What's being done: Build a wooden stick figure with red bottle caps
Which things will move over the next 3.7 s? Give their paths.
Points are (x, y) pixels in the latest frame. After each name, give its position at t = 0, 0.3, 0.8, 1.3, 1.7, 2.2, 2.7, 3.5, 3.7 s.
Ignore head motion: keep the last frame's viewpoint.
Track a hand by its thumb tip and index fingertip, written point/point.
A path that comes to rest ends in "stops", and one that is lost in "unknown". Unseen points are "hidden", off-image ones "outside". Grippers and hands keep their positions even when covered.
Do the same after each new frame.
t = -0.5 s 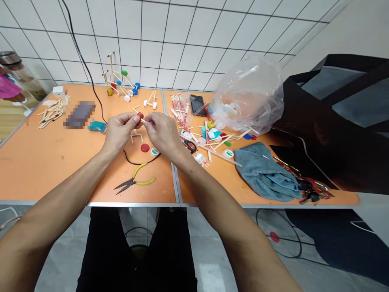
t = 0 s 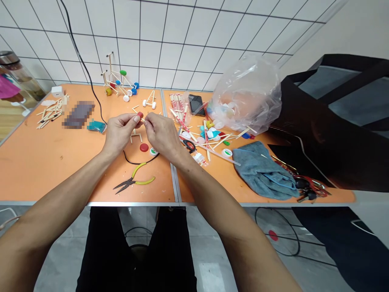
left hand: (144, 113)/(141, 120) (146, 115)/(143, 120) (146, 117)/(145, 122) (143, 112)/(140, 115) (143, 112)/(141, 115) (147, 116)/(145, 112) (145, 116)/(147, 112) (147, 117)/(149, 113) (147, 117)/(150, 114)
right hand: (144, 120)/(143, 128) (144, 122)/(143, 128) (142, 121)/(146, 129) (135, 118)/(140, 127) (136, 120)/(136, 111) (135, 121)/(136, 110) (139, 123)/(136, 110) stops

